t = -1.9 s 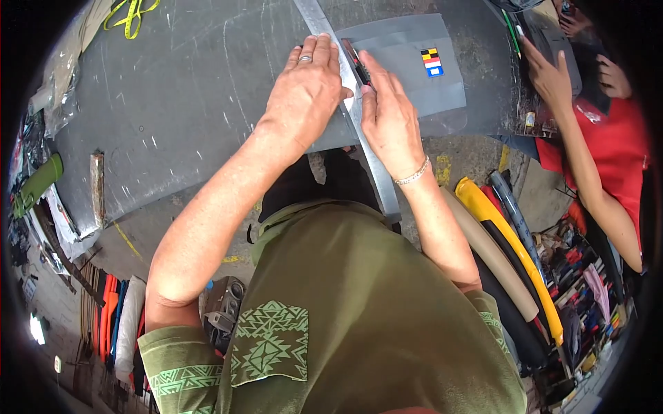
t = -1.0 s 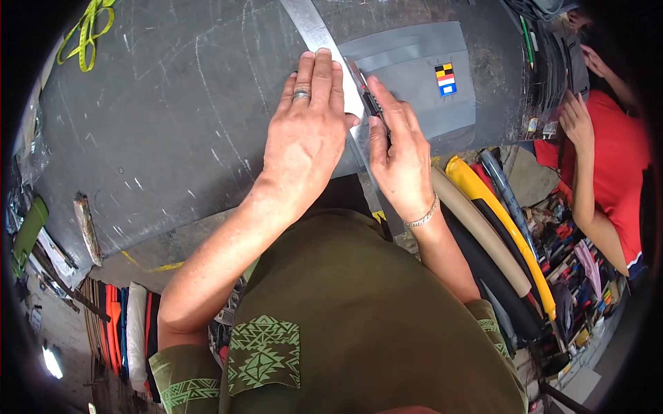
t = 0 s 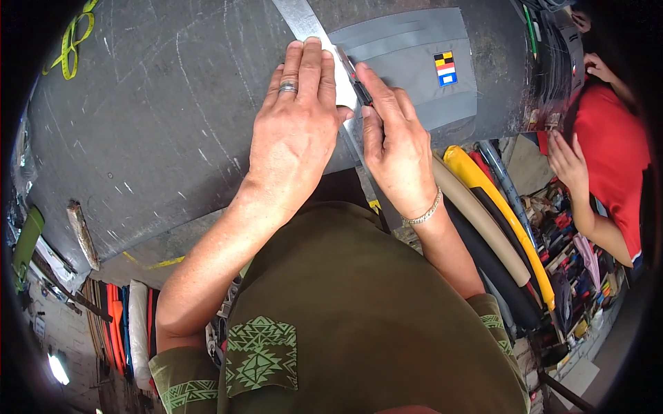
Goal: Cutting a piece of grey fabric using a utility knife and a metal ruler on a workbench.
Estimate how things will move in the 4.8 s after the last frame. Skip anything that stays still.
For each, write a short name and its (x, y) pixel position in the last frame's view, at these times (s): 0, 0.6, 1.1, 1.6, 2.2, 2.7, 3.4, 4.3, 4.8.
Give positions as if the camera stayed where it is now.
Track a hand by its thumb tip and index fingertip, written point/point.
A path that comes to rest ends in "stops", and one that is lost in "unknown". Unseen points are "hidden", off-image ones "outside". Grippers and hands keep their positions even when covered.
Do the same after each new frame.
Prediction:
utility knife: (358, 87) (358, 78) (358, 83) (517, 154) (394, 29) (330, 26) (331, 29) (332, 39) (330, 38)
left hand: (345, 110)/(328, 57) (349, 108)/(328, 52) (346, 99)/(329, 50) (349, 92)/(334, 40) (339, 93)/(322, 44) (341, 96)/(323, 46) (343, 97)/(325, 47) stops
right hand: (375, 114)/(366, 67) (382, 106)/(366, 60) (379, 107)/(364, 61) (576, 186)/(548, 65) outside outside outside outside outside

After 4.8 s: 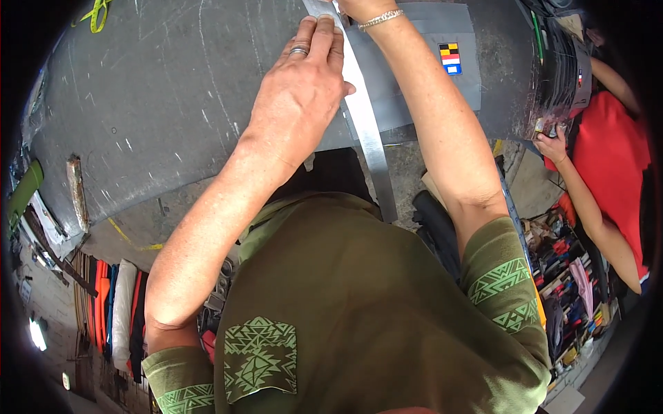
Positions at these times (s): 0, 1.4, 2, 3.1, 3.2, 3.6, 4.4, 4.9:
grey fabric panel with flag patch: (392, 79) (392, 79) (331, 78) (158, 191) (158, 186) (197, 129) (188, 66) (179, 65)
long metal ruler: (357, 99) (363, 41) outside outside stops
utility knife: (342, 14) (406, 172) (506, 110) (521, 62) stops
left hand: (349, 83)/(340, 30) (337, 33)/outside (256, 46)/(254, 29) (128, 134)/(136, 85) (125, 131)/(139, 87) (156, 40)/(165, 29) (151, 31)/(158, 12) (142, 9)/outside
right hand: outside (382, 170)/(404, 177) (483, 104)/(506, 108) (171, 141)/(196, 132) (170, 144)/(193, 140) (477, 122)/(458, 97) (444, 173)/(430, 158) (388, 159)/(373, 152)

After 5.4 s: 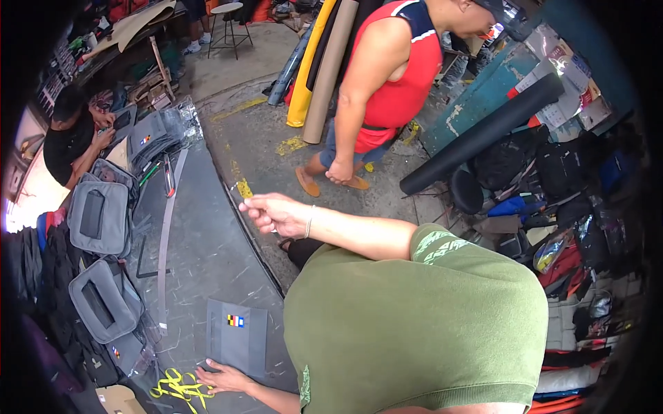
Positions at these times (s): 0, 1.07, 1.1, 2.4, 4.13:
left hand: (210, 360)/(199, 369) (281, 383)/(278, 394) (283, 379)/(282, 390) (301, 327)/(296, 345) (516, 339)/(514, 357)
right hand: (250, 197)/(248, 207) (170, 220)/(171, 228) (173, 227)/(173, 233) (206, 264)/(192, 261) outside

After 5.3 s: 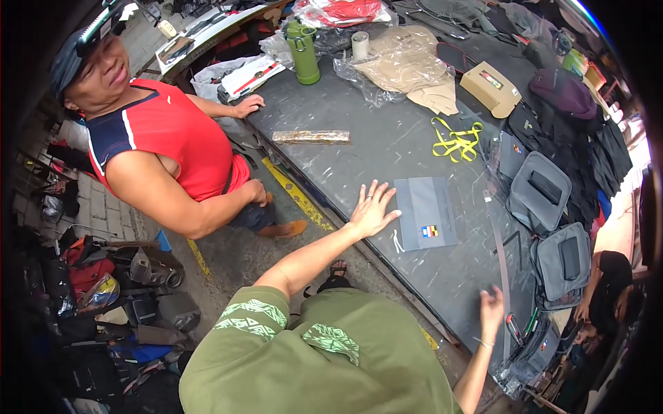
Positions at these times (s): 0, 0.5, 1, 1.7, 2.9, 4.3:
long metal ruler: (503, 269) (503, 269) (509, 259) (517, 275) (501, 254) (476, 287)
utility knife: (514, 329) (514, 329) (516, 329) (521, 326) (511, 317) (438, 351)
left hand: (403, 215)/(397, 190) (405, 216)/(398, 190) (397, 210)/(389, 184) (389, 233)/(394, 192) stops
right hand: (485, 294)/(496, 287) (514, 316)/(521, 318) (510, 321)/(514, 327) (510, 320)/(508, 326) (510, 319)/(521, 315) (422, 350)/(428, 358)

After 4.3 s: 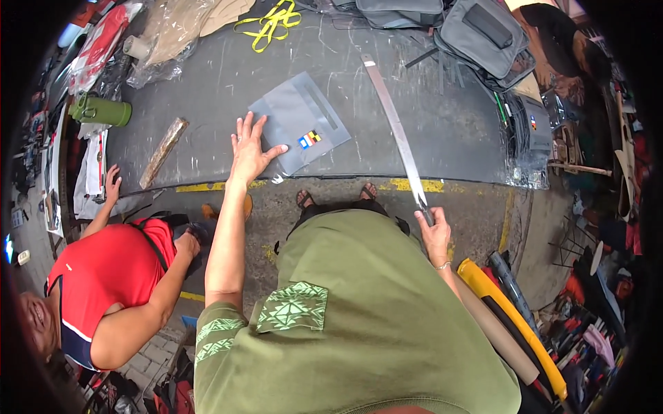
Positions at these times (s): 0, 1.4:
long metal ruler: (398, 129) (389, 94)
utility knife: (426, 213) (389, 74)
left hand: (289, 151)/(266, 118) (441, 213)/(442, 203)
right hand: (420, 213)/(433, 214) (385, 76)/(382, 76)

